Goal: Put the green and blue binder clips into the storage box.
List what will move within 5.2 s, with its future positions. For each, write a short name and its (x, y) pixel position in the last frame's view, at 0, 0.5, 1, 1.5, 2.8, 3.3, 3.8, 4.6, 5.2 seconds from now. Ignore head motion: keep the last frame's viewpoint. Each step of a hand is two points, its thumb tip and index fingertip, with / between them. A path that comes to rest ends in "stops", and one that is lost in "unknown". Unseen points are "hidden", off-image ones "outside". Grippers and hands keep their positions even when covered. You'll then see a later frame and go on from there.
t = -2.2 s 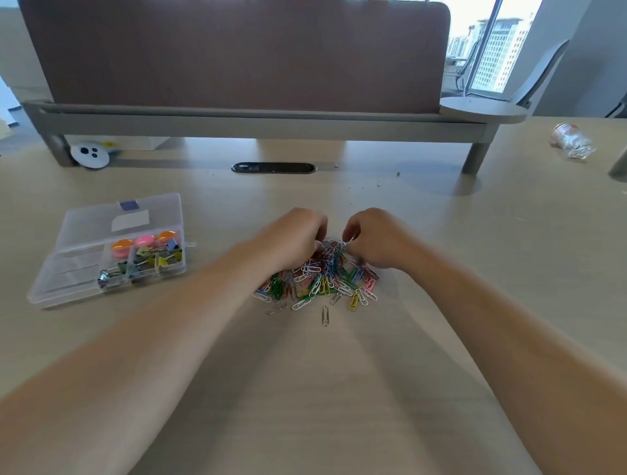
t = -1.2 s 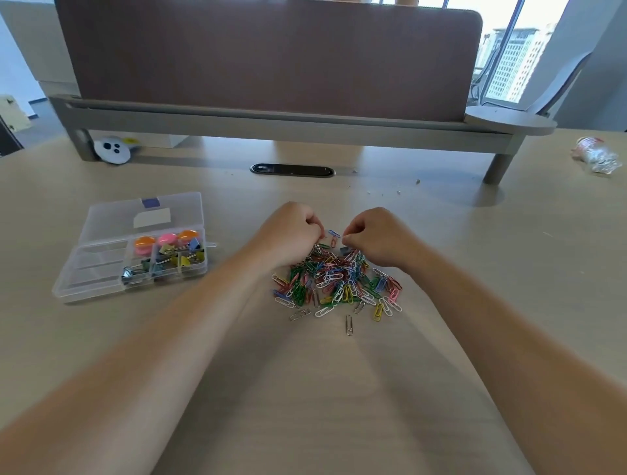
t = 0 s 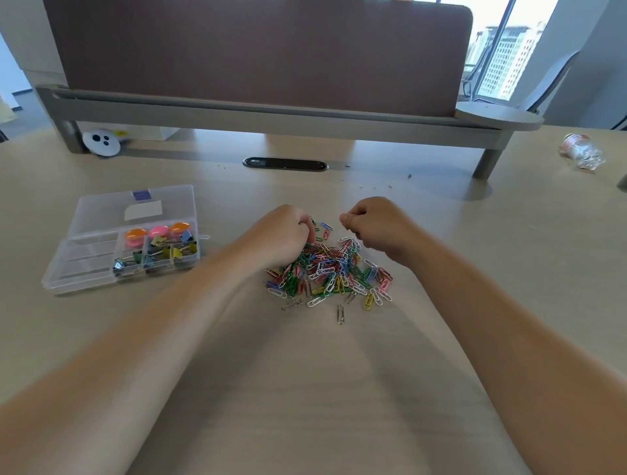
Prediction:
left hand: (299, 223)/(314, 241) (345, 252)/(346, 249) (363, 269)/(358, 265) (357, 264)/(356, 266) (360, 266)/(358, 265) (354, 256)/(353, 251) (354, 246)/(352, 246) (354, 240)/(349, 246) (346, 227)/(348, 242)
right hand: (343, 215)/(348, 230) (372, 225)/(364, 229) (387, 242)/(373, 244) (368, 249)/(369, 259) (368, 262)/(368, 264) (362, 257)/(368, 266) (362, 258)/(366, 265) (352, 254)/(353, 257) (354, 254)/(358, 258)

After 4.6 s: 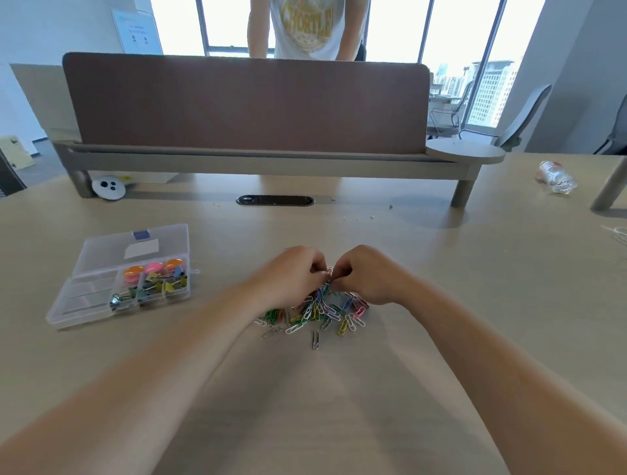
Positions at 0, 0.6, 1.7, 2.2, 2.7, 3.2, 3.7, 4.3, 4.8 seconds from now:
left hand: (328, 270)/(324, 276) (320, 259)/(323, 272) (257, 260)/(273, 256) (282, 260)/(290, 270) (301, 285)/(290, 283) (283, 267)/(278, 276) (270, 262)/(268, 268) (261, 267)/(258, 274) (268, 288)/(262, 293)
right hand: (327, 283)/(330, 285) (329, 283)/(334, 286) (291, 262)/(297, 270) (310, 272)/(313, 276) (314, 276)/(321, 281) (294, 297)/(310, 285) (296, 270)/(300, 276) (289, 265)/(281, 261) (284, 294)/(287, 280)

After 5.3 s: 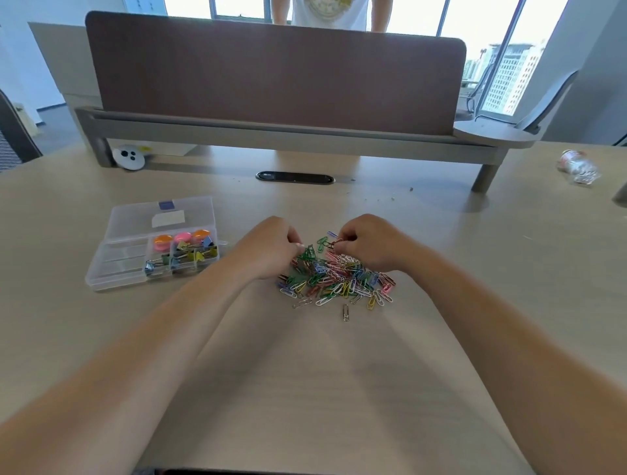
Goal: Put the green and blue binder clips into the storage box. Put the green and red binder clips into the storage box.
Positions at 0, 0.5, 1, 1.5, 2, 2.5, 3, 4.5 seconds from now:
left hand: (304, 243)/(302, 249) (295, 238)/(305, 242) (198, 228)/(219, 234) (148, 230)/(158, 233) (144, 235)/(158, 225) (115, 224)/(128, 223) stops
right hand: (332, 241)/(343, 251) (346, 241)/(346, 253) (230, 237)/(229, 242) (175, 223)/(171, 230) (174, 229)/(170, 236) (155, 241)/(148, 240) (155, 242)/(141, 243) (155, 231)/(141, 231)

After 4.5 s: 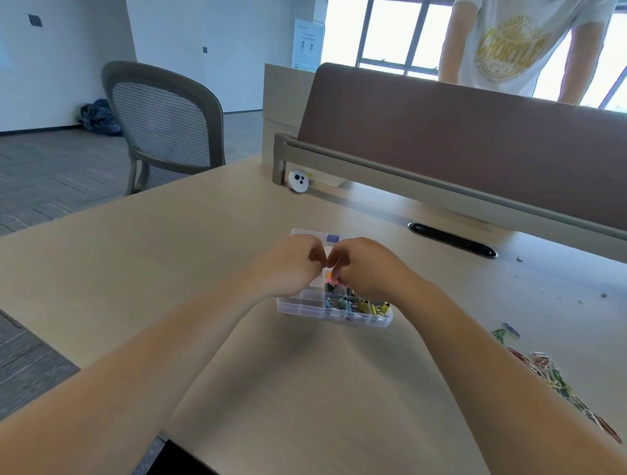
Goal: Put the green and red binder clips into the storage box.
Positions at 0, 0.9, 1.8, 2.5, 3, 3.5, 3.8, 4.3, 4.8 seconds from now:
pile of colored paper clips: (553, 375) (570, 412) (544, 393) (553, 399) (563, 413) (557, 413) (544, 400) (545, 411) (552, 415)
left hand: (318, 259)/(326, 262) (579, 447)/(537, 357) (536, 345)/(543, 348) (525, 375)/(519, 373) (497, 391)/(499, 363) (524, 378)/(535, 364) (527, 406)/(524, 360) (531, 381)/(528, 370) (541, 376)/(532, 367)
right hand: (339, 270)/(325, 265) (562, 407)/(553, 371) (567, 367)/(536, 341) (574, 392)/(531, 375) outside/(612, 424) (589, 407)/(572, 399) (540, 415)/(541, 362) (547, 389)/(542, 375) (561, 382)/(563, 380)

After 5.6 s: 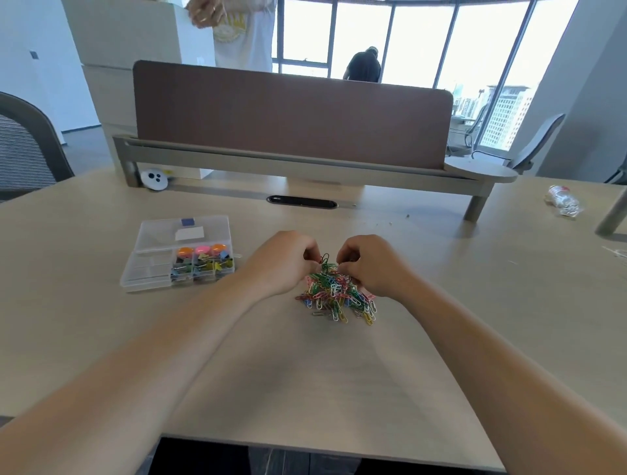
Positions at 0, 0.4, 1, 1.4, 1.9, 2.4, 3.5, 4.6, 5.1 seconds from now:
small bunch of green paper clips: (324, 264) (287, 259) (163, 241) (134, 255) (146, 274) (151, 278) (144, 277) stops
small bunch of red and mixed paper clips: hidden (313, 271) (193, 254) (168, 260) (174, 260) (168, 259) (140, 266) (158, 276) (158, 276)
left hand: (321, 262)/(318, 262) (283, 252)/(280, 254) (153, 237)/(154, 239) (128, 248)/(126, 250) (147, 263)/(146, 263) (143, 262)/(152, 262) (120, 259)/(122, 257) (120, 267)/(129, 270) (138, 256)/(140, 259)
right hand: (337, 264)/(337, 262) (303, 254)/(303, 252) (185, 239)/(185, 237) (158, 240)/(157, 240) (168, 242)/(164, 242) (157, 240)/(155, 239) (136, 266)/(126, 262) (164, 259)/(146, 267) (168, 250)/(156, 257)

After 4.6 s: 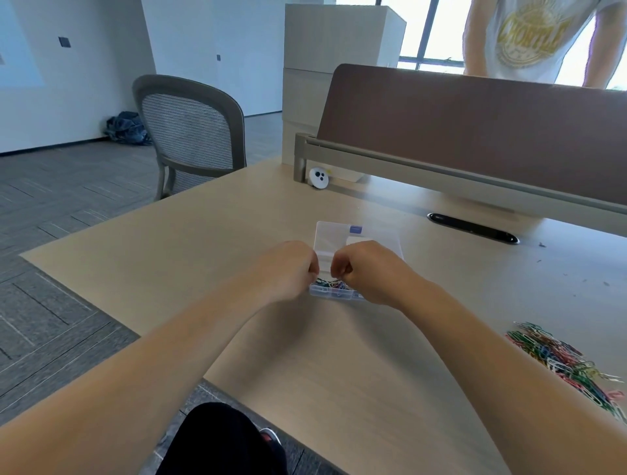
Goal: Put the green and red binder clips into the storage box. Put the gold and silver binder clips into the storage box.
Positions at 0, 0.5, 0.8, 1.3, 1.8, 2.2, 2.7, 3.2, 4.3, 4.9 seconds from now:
pile of colored paper clips: (566, 362) (566, 362) (566, 362) (609, 388) (581, 374) (575, 380) (577, 380) (566, 368) stops
small bunch of green paper clips: hidden hidden hidden hidden hidden hidden (600, 351) (551, 349) (332, 279) (328, 283)
small bunch of red and white paper clips: hidden hidden hidden hidden hidden hidden (598, 353) (561, 337) (351, 265) (349, 268)
left hand: (312, 269)/(316, 273) (333, 264)/(331, 267) (429, 279)/(421, 287) (579, 404)/(556, 343) (566, 382)/(548, 353) (556, 357)/(555, 354) (569, 339)/(563, 335) (540, 334)/(535, 332) (335, 269)/(336, 269) (327, 271)/(332, 268)
right hand: (350, 271)/(331, 274) (360, 265)/(345, 268) (447, 286)/(433, 290) (602, 385)/(610, 361) (567, 393)/(560, 340) (579, 364)/(575, 357) (602, 354)/(601, 353) (569, 342)/(566, 336) (357, 262)/(357, 264) (353, 266)/(353, 268)

